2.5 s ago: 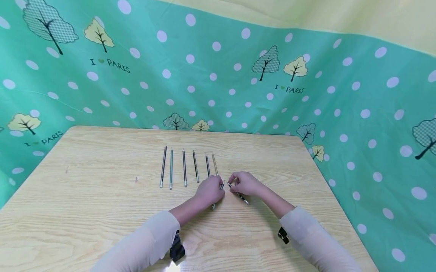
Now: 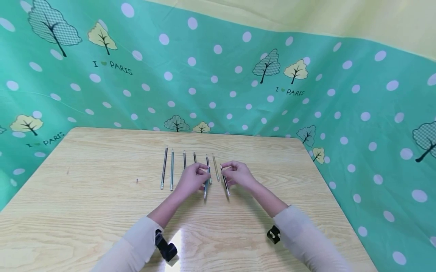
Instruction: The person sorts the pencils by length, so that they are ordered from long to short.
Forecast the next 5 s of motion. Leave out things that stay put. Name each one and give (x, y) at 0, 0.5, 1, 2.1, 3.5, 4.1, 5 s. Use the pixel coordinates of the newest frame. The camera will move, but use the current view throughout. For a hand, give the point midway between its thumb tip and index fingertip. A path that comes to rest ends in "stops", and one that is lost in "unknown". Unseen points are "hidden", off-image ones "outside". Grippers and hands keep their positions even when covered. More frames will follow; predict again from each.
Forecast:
blue pencil: (207, 183) (205, 180) (205, 180) (206, 179) (223, 170) stops
black pencil: (225, 181) (216, 179) (213, 177) (214, 177) (228, 167) (232, 166) (236, 166)
left hand: (207, 173) (203, 168) (202, 168) (204, 166) (221, 159) stops
right hand: (219, 171) (211, 168) (209, 165) (210, 165) (225, 156) (229, 154) (233, 154)

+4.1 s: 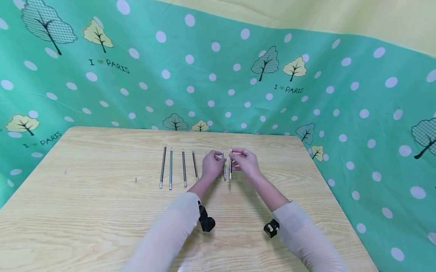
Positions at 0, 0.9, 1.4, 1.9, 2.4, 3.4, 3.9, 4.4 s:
left hand: (221, 157) (221, 159) (220, 165) stops
right hand: (228, 152) (232, 152) (236, 154) (236, 156) (233, 155) (226, 156) stops

